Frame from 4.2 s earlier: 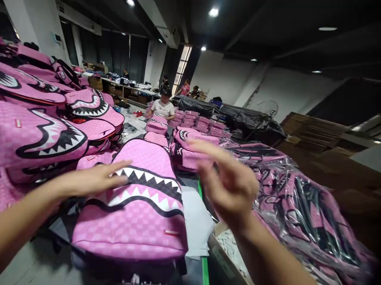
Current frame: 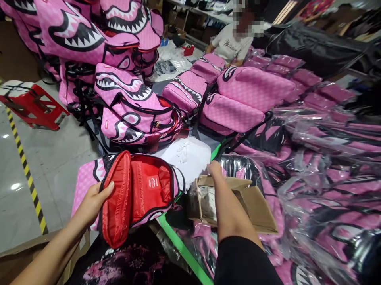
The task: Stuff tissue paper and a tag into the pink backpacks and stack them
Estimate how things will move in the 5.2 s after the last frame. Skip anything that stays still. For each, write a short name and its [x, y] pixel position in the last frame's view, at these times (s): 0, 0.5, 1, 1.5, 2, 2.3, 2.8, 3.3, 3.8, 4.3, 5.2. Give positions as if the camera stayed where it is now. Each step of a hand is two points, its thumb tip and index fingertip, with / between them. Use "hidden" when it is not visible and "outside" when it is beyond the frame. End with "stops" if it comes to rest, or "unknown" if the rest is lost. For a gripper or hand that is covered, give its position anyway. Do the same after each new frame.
pink shark-mouth backpack: [128, 194] [131, 185] [133, 185] [130, 187] [125, 189] [116, 193] [105, 193] [104, 191] [103, 192] [103, 188] [106, 183]
white tissue paper sheet: [188, 160] [188, 160] [188, 160] [188, 161] [190, 157] [179, 163] [154, 170] [152, 181] [156, 184] [157, 184] [159, 179]
left hand: [117, 184]/[118, 185] [127, 176]/[123, 184] [126, 178]/[121, 188] [125, 181]/[123, 187] [120, 183]/[120, 186] [116, 182]/[119, 185] [110, 182]/[113, 188] [107, 183]/[110, 189] [102, 183]/[108, 188] [102, 181]/[110, 186] [108, 179]/[113, 185]
right hand: [208, 165]/[209, 165] [202, 173]/[205, 177] [210, 172]/[210, 173] [204, 162]/[204, 163] [203, 153]/[204, 150] [165, 180]/[157, 170] [131, 193]/[127, 187] [161, 201]/[157, 199] [141, 195]/[139, 180] [146, 193]/[143, 177] [140, 184]/[137, 172]

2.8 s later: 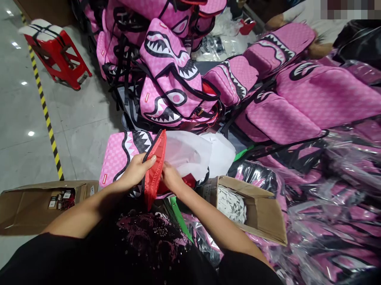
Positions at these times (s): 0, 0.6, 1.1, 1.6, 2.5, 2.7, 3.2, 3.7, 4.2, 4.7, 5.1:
pink shark-mouth backpack: [152, 166] [150, 164] [151, 165] [150, 161] [150, 156] [150, 156] [148, 155] [174, 159] [175, 168] [173, 168] [169, 165]
white tissue paper sheet: [186, 155] [179, 164] [177, 167] [179, 168] [181, 163] [182, 162] [190, 157] [199, 151] [199, 153] [197, 157] [194, 157]
left hand: [160, 157]/[156, 163] [158, 158]/[154, 163] [155, 157]/[152, 162] [155, 154]/[153, 160] [155, 153]/[155, 160] [159, 153]/[158, 159] [161, 149]/[161, 156] [175, 151]/[177, 153] [168, 173]/[175, 172] [185, 175]/[195, 167] [177, 176]/[188, 171]
right hand: [163, 171]/[157, 164] [188, 185]/[183, 182] [163, 174]/[163, 159] [169, 173]/[168, 158] [163, 163]/[162, 151] [163, 170]/[161, 156] unknown

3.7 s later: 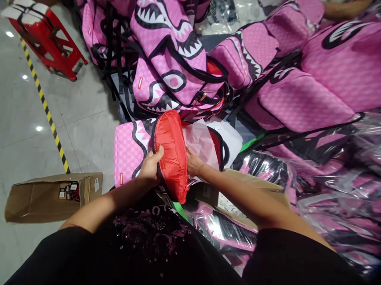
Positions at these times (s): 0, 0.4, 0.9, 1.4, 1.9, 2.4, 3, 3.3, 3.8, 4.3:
pink shark-mouth backpack: [167, 156] [172, 163] [171, 163] [167, 159] stops
white tissue paper sheet: [199, 144] [200, 147] [198, 151] [194, 150] [198, 159] [199, 160] [193, 153] stops
left hand: [167, 147]/[171, 148] [163, 170]/[170, 169] [184, 169]/[195, 161] [176, 171]/[188, 165] [191, 157]/[192, 154] [199, 150]/[201, 145] [195, 173]/[199, 166] [202, 167]/[202, 164] [196, 178]/[201, 172] [199, 150]/[200, 147]
right hand: [180, 169]/[172, 158] [195, 161]/[188, 155] [217, 162]/[212, 160] [203, 148]/[201, 147] [213, 148]/[211, 149] [215, 148]/[212, 148] [219, 148]/[215, 148] [219, 147]/[214, 147] [215, 160]/[210, 161] [189, 167]/[192, 161]

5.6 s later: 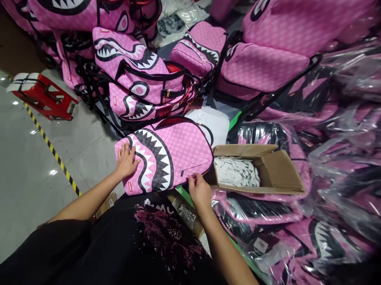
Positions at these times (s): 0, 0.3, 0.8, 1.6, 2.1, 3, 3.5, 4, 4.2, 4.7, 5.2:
pink shark-mouth backpack: [165, 156] [160, 156] [156, 155] [159, 153] [116, 140] [143, 181] [170, 165] [201, 168] [199, 166] [159, 149] [128, 174]
left hand: [139, 158]/[134, 146] [138, 160]/[136, 148] [136, 158]/[134, 147] [135, 158]/[134, 147] [153, 209]/[119, 119] [159, 180]/[163, 139] [112, 138]/[123, 117] [190, 148]/[196, 123] [213, 176]/[235, 132] [196, 99]/[188, 104] [153, 173]/[146, 157]
right hand: [186, 174]/[189, 173] [182, 172]/[183, 172] [211, 165]/[212, 161] [200, 177]/[196, 174] [180, 191]/[162, 171] [153, 140]/[182, 162] [222, 122]/[232, 136] unknown

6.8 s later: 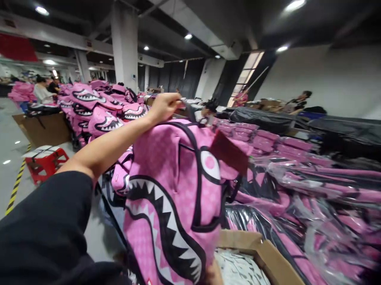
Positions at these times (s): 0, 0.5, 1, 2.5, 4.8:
pink shark-mouth backpack: [174, 202] [183, 138] [188, 108] [186, 136] [186, 136]
pink shark-mouth backpack: [123, 162] [123, 162] [123, 162] [139, 165] [119, 243]

